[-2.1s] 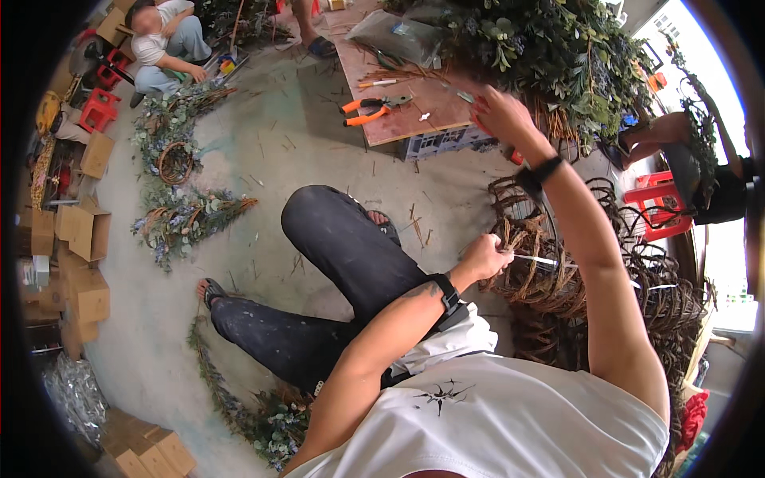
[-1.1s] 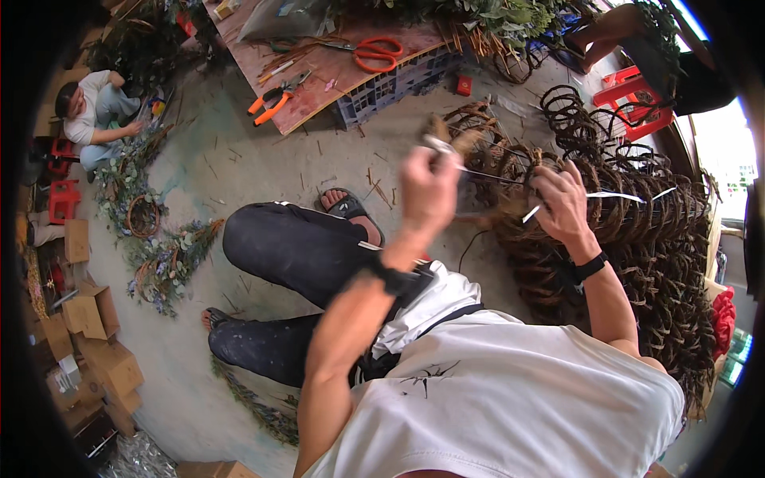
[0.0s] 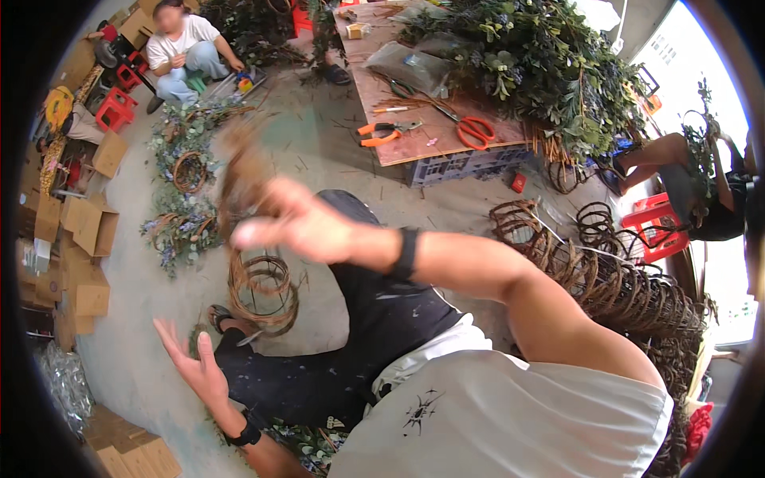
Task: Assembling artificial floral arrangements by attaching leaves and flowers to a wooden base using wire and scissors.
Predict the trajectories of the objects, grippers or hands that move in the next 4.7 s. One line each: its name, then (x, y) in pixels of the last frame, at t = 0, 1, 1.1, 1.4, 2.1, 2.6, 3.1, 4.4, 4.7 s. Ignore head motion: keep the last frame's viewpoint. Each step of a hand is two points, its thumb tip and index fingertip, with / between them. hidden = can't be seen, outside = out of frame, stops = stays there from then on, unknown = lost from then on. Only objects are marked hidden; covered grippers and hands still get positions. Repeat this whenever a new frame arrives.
spiral rattan cone frame: (255, 245) (277, 248) (266, 273) (276, 317) stops
leafy garland with blue flowers: hidden hidden hidden hidden (299, 460) outside (95, 372) (215, 219) (273, 230)
thin rattan strip: hidden hidden hidden hidden hidden hidden (89, 211) (76, 245) (156, 205)
left hand: (199, 333)/(165, 320) (278, 281)/(255, 272) (275, 279)/(224, 270) (274, 394)/(255, 396) (297, 439)/(291, 442) unknown
right hand: (243, 237)/(237, 213) (541, 131)/(534, 122) (516, 121)/(507, 115) (526, 119)/(526, 108) unknown

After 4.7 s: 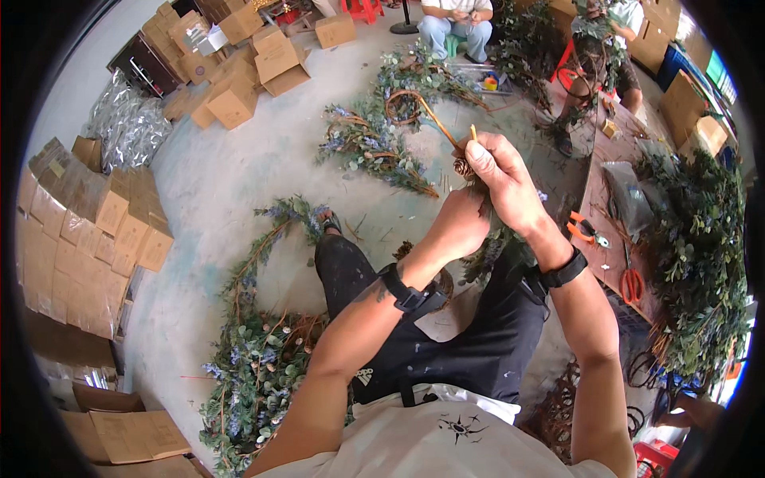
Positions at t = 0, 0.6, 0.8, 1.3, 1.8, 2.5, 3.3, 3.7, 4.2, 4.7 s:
leafy garland with blue flowers: (490, 227) (498, 266) (512, 254) (484, 248) (492, 261) (492, 260) (500, 260) (500, 268) (503, 263) (498, 268)
thin rattan strip: (436, 119) (494, 202) (439, 234) (534, 120) (430, 249) (410, 268) (402, 272) (411, 268) (416, 255) (431, 248)
left hand: (483, 206)/(491, 199) (476, 268)/(469, 257) (446, 235)/(445, 218) (425, 203)/(435, 199) (416, 253)/(423, 239) (401, 258)/(410, 259) (405, 253)/(409, 259) (407, 264)/(414, 263) (419, 256)/(422, 257) (422, 228)/(426, 232)
right hand: (465, 153)/(457, 152) (488, 220)/(488, 218) (452, 261)/(455, 240) (631, 108)/(616, 107) (420, 274)/(413, 273) (428, 277)/(416, 278) (442, 289)/(423, 268) (438, 297)/(424, 275) (451, 292)/(433, 256) (438, 272)/(443, 268)

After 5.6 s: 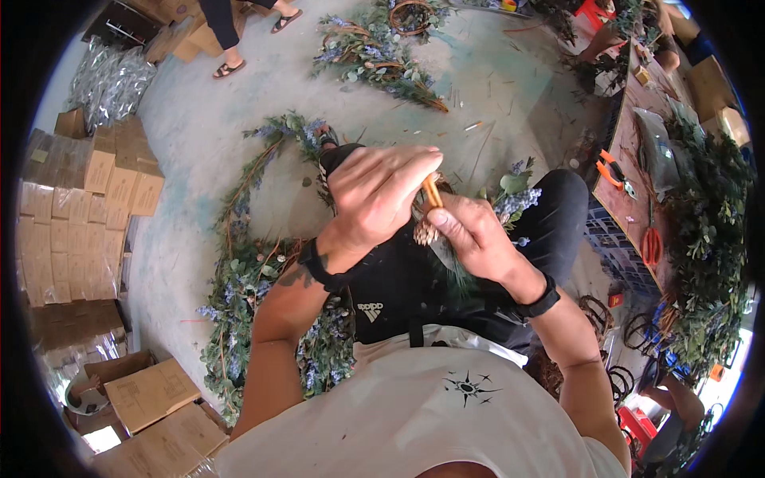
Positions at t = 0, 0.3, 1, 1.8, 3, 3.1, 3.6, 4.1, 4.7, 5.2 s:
spiral rattan cone frame: (442, 175) (442, 175) (402, 170) (401, 179) (422, 190) (419, 182) (396, 183) (397, 200) (397, 163) (387, 199)
leafy garland with blue flowers: (502, 209) (502, 206) (495, 200) (481, 197) (479, 187) (454, 216) (445, 167) (448, 163) (436, 154) (436, 182)
thin rattan strip: (432, 191) (428, 171) (439, 170) (425, 175) (384, 194) (405, 200) (404, 208) (416, 201) hidden hidden
cigarette: (472, 125) (472, 125) (472, 125) (472, 125) (472, 125) (472, 125) (472, 125) (468, 131) (463, 135) (183, 412)
left hand: (421, 167)/(437, 156) (407, 161)/(419, 133) (428, 166)/(410, 154) (430, 188)/(424, 148) (401, 199)/(393, 178) (402, 199)/(389, 179) (402, 229)/(377, 213) (412, 219)/(388, 206) (431, 209)/(412, 184) (428, 197)/(412, 176)
right hand: (428, 218)/(423, 206) (425, 200)/(426, 195) (433, 198)/(431, 186) (419, 204)/(417, 199) (401, 217)/(402, 201) (455, 180)/(453, 174) (480, 143)/(486, 144) (474, 142)/(470, 139) (515, 99)/(517, 87) (515, 288)/(541, 234)

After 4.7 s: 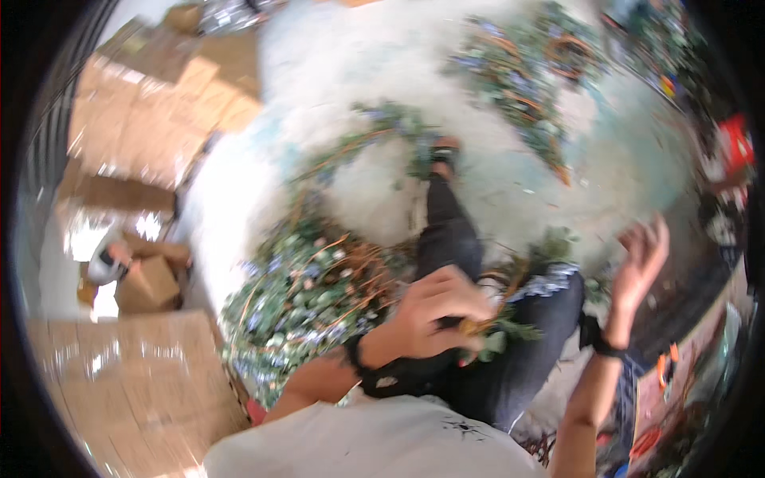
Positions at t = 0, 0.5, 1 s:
spiral rattan cone frame: (478, 299) (463, 313) (450, 344)
leafy garland with blue flowers: (526, 293) (508, 322) (500, 342)
cigarette: (568, 273) outside hidden
left hand: (485, 348)/(483, 314) (492, 329)/(489, 303) (477, 338)/(459, 307)
right hand: (638, 232)/(647, 218) outside unknown

